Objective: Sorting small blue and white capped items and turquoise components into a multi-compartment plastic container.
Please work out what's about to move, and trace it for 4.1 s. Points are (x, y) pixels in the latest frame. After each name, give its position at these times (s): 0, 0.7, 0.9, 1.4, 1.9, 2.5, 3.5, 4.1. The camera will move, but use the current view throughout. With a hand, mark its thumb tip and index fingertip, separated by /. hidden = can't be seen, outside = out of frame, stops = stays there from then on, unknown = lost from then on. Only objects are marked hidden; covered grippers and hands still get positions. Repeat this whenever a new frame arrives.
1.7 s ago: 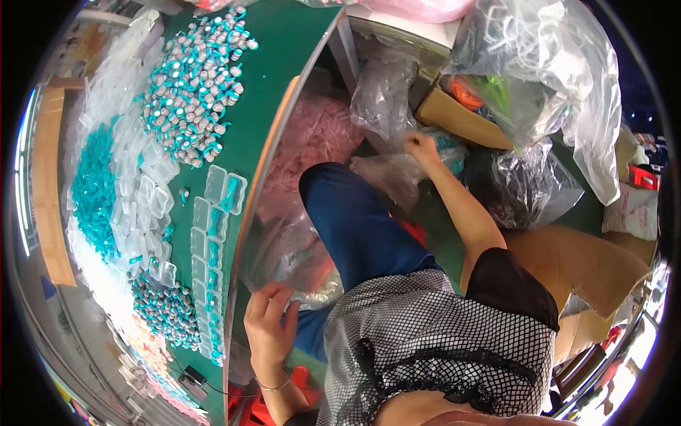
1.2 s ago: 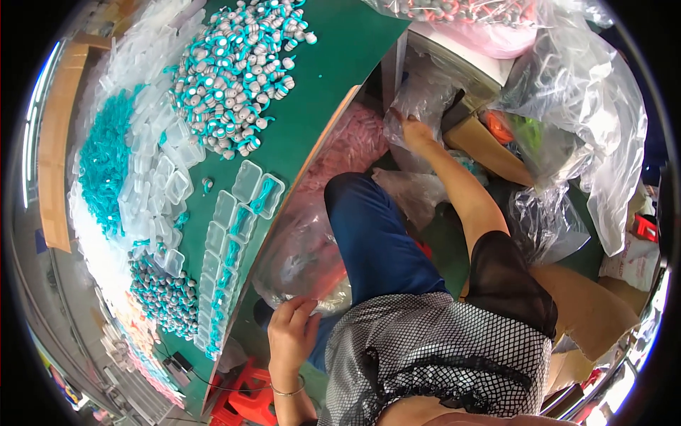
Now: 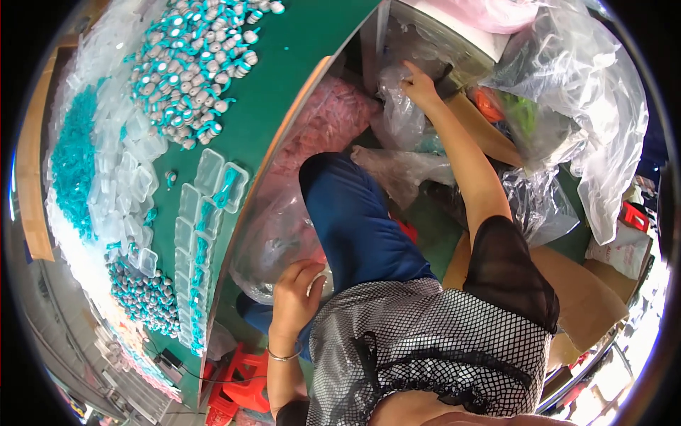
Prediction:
clear plastic bag: (404, 104) (403, 99) (403, 99) (403, 99) (403, 99) (408, 123) (406, 106) (407, 60)
crumpled translucent plastic bag: (402, 173) (399, 179) (426, 194) (429, 205) (423, 165) stops
left hand: (323, 278)/(322, 268) (321, 250)/(323, 241) (316, 215)/(319, 203) (331, 105)/(325, 64) (321, 70)/(305, 37) (321, 70)/(291, 42) (322, 67)/(295, 37) (320, 66)/(306, 33)
right hand: (403, 82)/(400, 66) (410, 190)/(410, 186) (449, 210)/(449, 210) (427, 185)/(424, 183) (396, 163)/(396, 161) (411, 145)/(406, 138) (439, 147)/(444, 139) (383, 163)/(376, 149)

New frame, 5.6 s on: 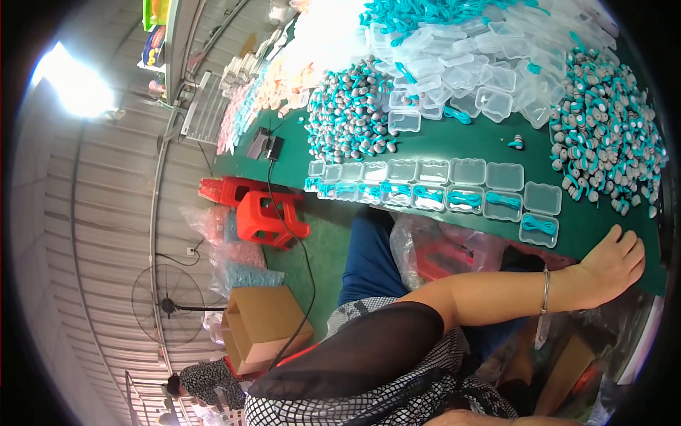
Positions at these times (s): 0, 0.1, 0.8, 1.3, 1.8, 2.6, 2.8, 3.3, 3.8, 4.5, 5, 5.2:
turquoise and gray earplug: (516, 143) (516, 143) (516, 143) (516, 143) (516, 143) (516, 143) (516, 143) (535, 138) (522, 134) (354, 190) stops
turquoise and gray earplug: hidden hidden hidden hidden hidden hidden hidden (346, 141) (345, 144) (348, 189) stops
left hand: (624, 278)/(633, 258) (624, 276)/(635, 256) (612, 298)/(625, 288) (412, 248)/(414, 240) (333, 162)/(332, 157) (343, 151)/(343, 147) (339, 148)/(340, 144) (348, 144)/(349, 139) (349, 148)/(350, 141) (352, 195)/(348, 192) (356, 194)/(353, 189) (357, 194)/(354, 190)
right hand: (530, 316)/(533, 315) (529, 315)/(533, 314) (540, 313)/(544, 313) (552, 331)/(555, 330) (563, 295)/(564, 289) (552, 258)/(550, 248) (546, 177)/(543, 161) (548, 146)/(544, 133) (530, 150)/(533, 134) (363, 198)/(360, 193) (366, 190)/(368, 190) (369, 186)/(368, 186)

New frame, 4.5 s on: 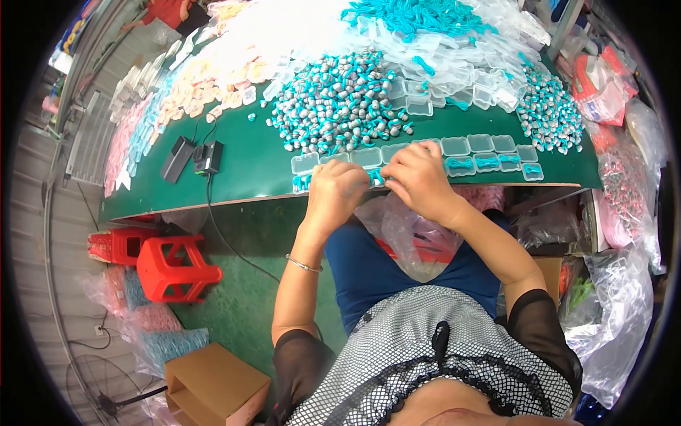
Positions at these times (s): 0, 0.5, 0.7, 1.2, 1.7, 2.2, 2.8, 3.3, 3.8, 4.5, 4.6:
turquoise and gray earplug: hidden hidden hidden hidden (342, 142) (352, 159) (394, 175) (391, 170) (402, 178) (418, 189) (398, 175)
turquoise and gray earplug: hidden hidden hidden hidden (527, 119) (521, 130) (441, 169) hidden hidden (425, 183) (433, 171)
left hand: (364, 186)/(365, 181) (363, 185)/(361, 179) (364, 185)/(363, 180) (344, 146)/(342, 144) (342, 144)/(338, 141) (346, 148)/(350, 141) (391, 179)/(391, 173) (391, 174)/(388, 161) (423, 183)/(424, 174) (416, 188)/(418, 183) (396, 176)/(394, 167)
right hand: (389, 183)/(388, 177) (383, 176)/(384, 176) (380, 173)/(380, 173) (396, 173)/(395, 165) (531, 120)/(529, 116) (525, 132)/(524, 126) (449, 172)/(447, 168) (441, 169)/(441, 161) (433, 183)/(429, 173) (434, 191)/(427, 184) (440, 176)/(436, 168)

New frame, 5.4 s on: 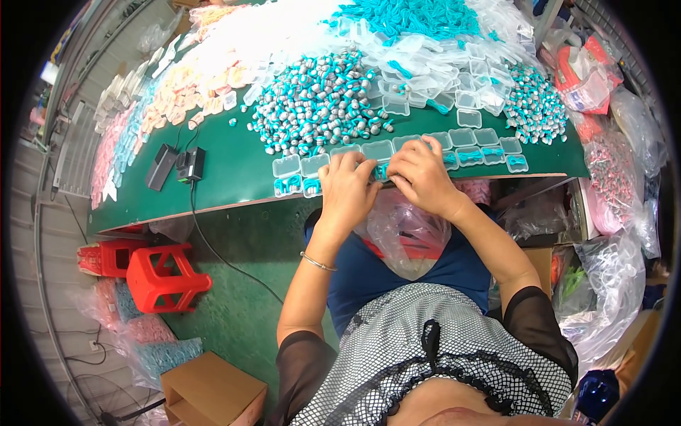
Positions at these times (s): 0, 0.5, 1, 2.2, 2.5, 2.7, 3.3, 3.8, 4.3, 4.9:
turquoise and gray earplug: hidden hidden (379, 113) (409, 160) (408, 163) (407, 165) hidden hidden hidden (407, 163)
turquoise and gray earplug: hidden hidden (524, 134) (421, 158) (419, 162) (418, 164) hidden hidden hidden (420, 160)
left hand: (377, 186)/(374, 165) (382, 138)/(378, 133) (378, 120)/(374, 119) (405, 169)/(404, 163) (406, 171)/(407, 166) (408, 170)/(405, 159) (405, 175)/(402, 158) (406, 173)/(403, 161) (406, 176)/(404, 168) (376, 124)/(371, 116)
right hand: (395, 177)/(394, 174) (422, 166)/(418, 159) (525, 135)/(525, 129) (430, 169)/(427, 163) (426, 170)/(425, 165) (426, 168)/(425, 163) (425, 169)/(424, 164) (420, 168)/(416, 161) (428, 168)/(423, 162) (433, 168)/(429, 159)

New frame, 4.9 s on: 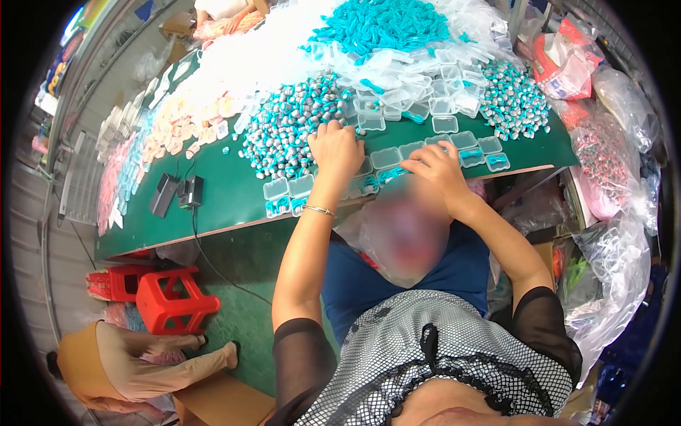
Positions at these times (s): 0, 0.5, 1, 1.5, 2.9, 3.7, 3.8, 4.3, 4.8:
turquoise and gray earplug: hidden hidden (353, 126) (373, 153) (397, 159) (397, 160) (397, 160) (405, 166) (413, 173)
turquoise and gray earplug: hidden hidden (487, 119) (481, 129) (425, 166) (427, 167) (427, 165) (418, 161) (440, 160)
left hand: (357, 141)/(351, 134) (353, 137)/(346, 131) (352, 130)/(351, 120) (368, 152)/(370, 143) (392, 161)/(394, 149) (393, 163)/(394, 152) (391, 162)/(393, 152) (385, 159)/(384, 150) (352, 142)/(350, 138)
right hand: (412, 178)/(407, 170) (500, 135)/(500, 130) (492, 126)/(492, 120) (487, 129)/(485, 121) (431, 175)/(428, 169) (433, 173)/(434, 170) (433, 173)/(432, 169) (419, 165)/(417, 154) (442, 163)/(441, 154)

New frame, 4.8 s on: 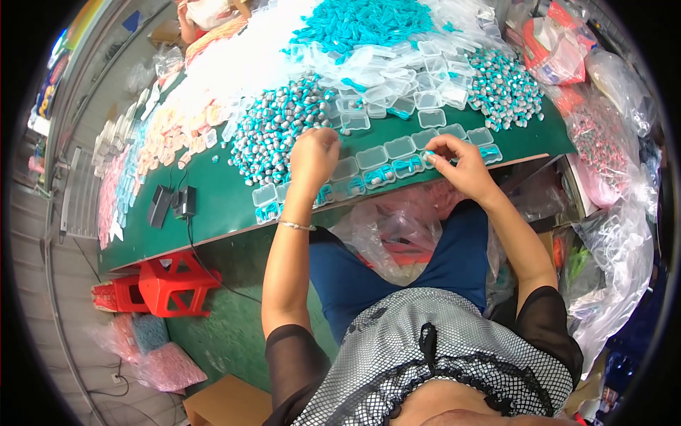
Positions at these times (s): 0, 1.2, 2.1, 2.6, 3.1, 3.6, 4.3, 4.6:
turquoise and gray earplug: (428, 155) (434, 155) (443, 152) stops
turquoise and gray earplug: hidden (344, 138) (403, 151) (437, 154) (435, 155) (434, 157) (433, 154) (429, 158)
left hand: (337, 143)/(335, 138) (344, 144)/(342, 135) (401, 155)/(399, 146) (427, 162)/(434, 152) (429, 164)/(438, 155) (429, 160)/(429, 155) (428, 161)/(427, 158) (345, 140)/(342, 136)
right hand: (430, 159)/(428, 149) (438, 161)/(428, 147) (447, 158)/(443, 146) (447, 165)/(447, 157) (445, 161)/(445, 155) (445, 161)/(445, 157) (446, 160)/(447, 156) (452, 157)/(450, 150)

